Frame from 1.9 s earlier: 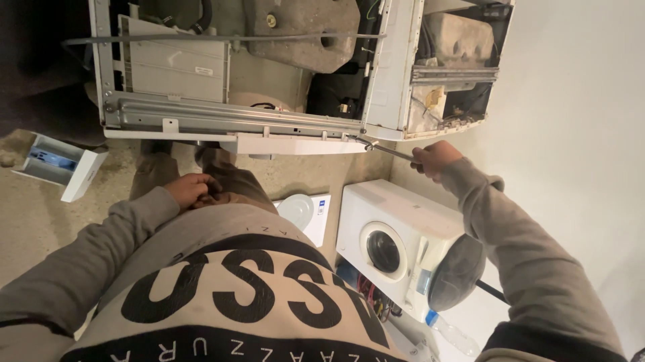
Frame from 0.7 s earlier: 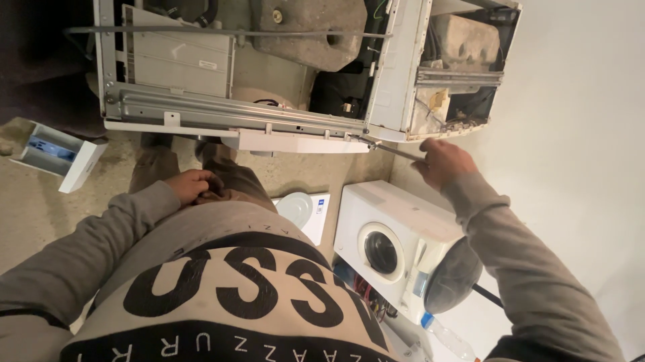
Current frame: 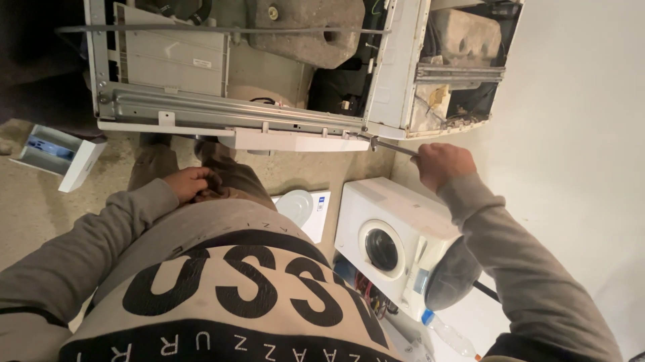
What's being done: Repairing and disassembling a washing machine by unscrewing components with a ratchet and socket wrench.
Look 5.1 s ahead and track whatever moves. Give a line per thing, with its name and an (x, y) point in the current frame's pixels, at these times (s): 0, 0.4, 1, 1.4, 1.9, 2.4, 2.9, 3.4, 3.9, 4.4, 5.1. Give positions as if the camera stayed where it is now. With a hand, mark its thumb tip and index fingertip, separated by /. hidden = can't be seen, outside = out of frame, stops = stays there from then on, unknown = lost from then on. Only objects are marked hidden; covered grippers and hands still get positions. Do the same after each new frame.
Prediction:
long chrome socket wrench with screwdriver bit: (390, 147) (387, 141) (383, 142) (367, 151) (313, 215) (304, 213) (278, 196) (242, 140) (219, 116) (208, 111) (206, 119)
left hand: (208, 186)/(220, 184) (211, 185)/(222, 183) (208, 181)/(215, 183) (209, 178)/(213, 170) (232, 179)/(244, 175) (228, 186)/(239, 186) (195, 157)/(206, 159) (174, 121)/(186, 117) (173, 116)/(187, 112) (171, 114)/(189, 110) (186, 118)/(185, 109)
right hand: (411, 157)/(422, 157) (411, 152)/(421, 158) (402, 149)/(415, 156) (399, 182)/(400, 185) (348, 231)/(350, 228) (338, 227)/(341, 220) (314, 220)/(322, 209) (276, 159)/(287, 154) (233, 124)/(243, 126) (216, 114)/(217, 113) (215, 130)/(215, 121)

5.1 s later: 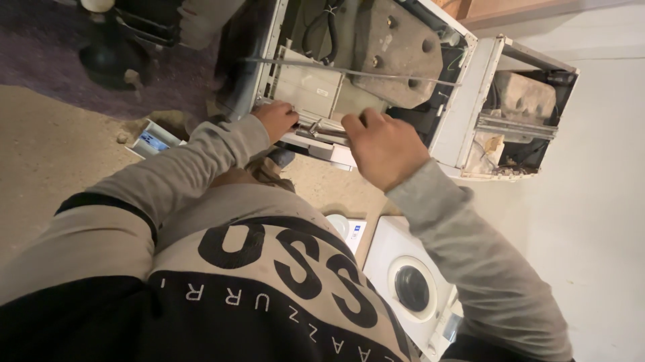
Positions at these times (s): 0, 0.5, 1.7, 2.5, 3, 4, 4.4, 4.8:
left hand: (291, 127)/(292, 119) (291, 125)/(293, 122) (291, 126)/(294, 124) (291, 126)/(293, 123) (242, 102)/(249, 97) (261, 130)/(256, 144) (260, 126)/(261, 139) (265, 128)/(256, 127)
right hand: (357, 139)/(358, 133) (353, 146)/(355, 130) (347, 147)/(359, 135) (351, 149)/(366, 142) (354, 154)/(360, 138) (363, 146)/(366, 143) (360, 140)/(364, 135) (365, 136)/(370, 150)

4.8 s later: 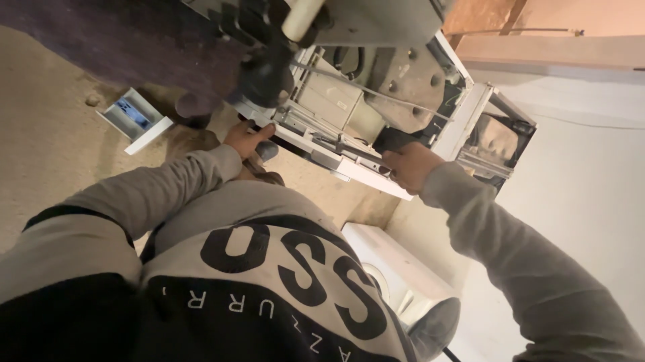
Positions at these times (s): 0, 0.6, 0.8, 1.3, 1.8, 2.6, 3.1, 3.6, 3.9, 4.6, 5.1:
long chrome socket wrench with screwdriver bit: (349, 150) (350, 159) (346, 156) (346, 150) (358, 147) (348, 144) (351, 145) (346, 146) (350, 146) (361, 145) (418, 235)
left hand: (272, 127)/(259, 122) (278, 130)/(255, 122) (278, 136)/(258, 130) (276, 151)/(264, 148) (276, 156)/(266, 155) (276, 157)/(266, 156) (275, 156)/(264, 154) (275, 156)/(264, 155) (276, 157)/(264, 154) (274, 158)/(267, 154) (276, 197)/(276, 194)
right hand: (385, 156)/(386, 170) (380, 177)/(381, 164) (384, 178)/(380, 162) (388, 175)/(381, 159) (397, 166)/(399, 161) (389, 162)/(391, 154) (385, 166)/(391, 157) (381, 163)/(385, 159) (377, 163)/(393, 161) (387, 161)/(404, 165) (391, 270)/(380, 273)

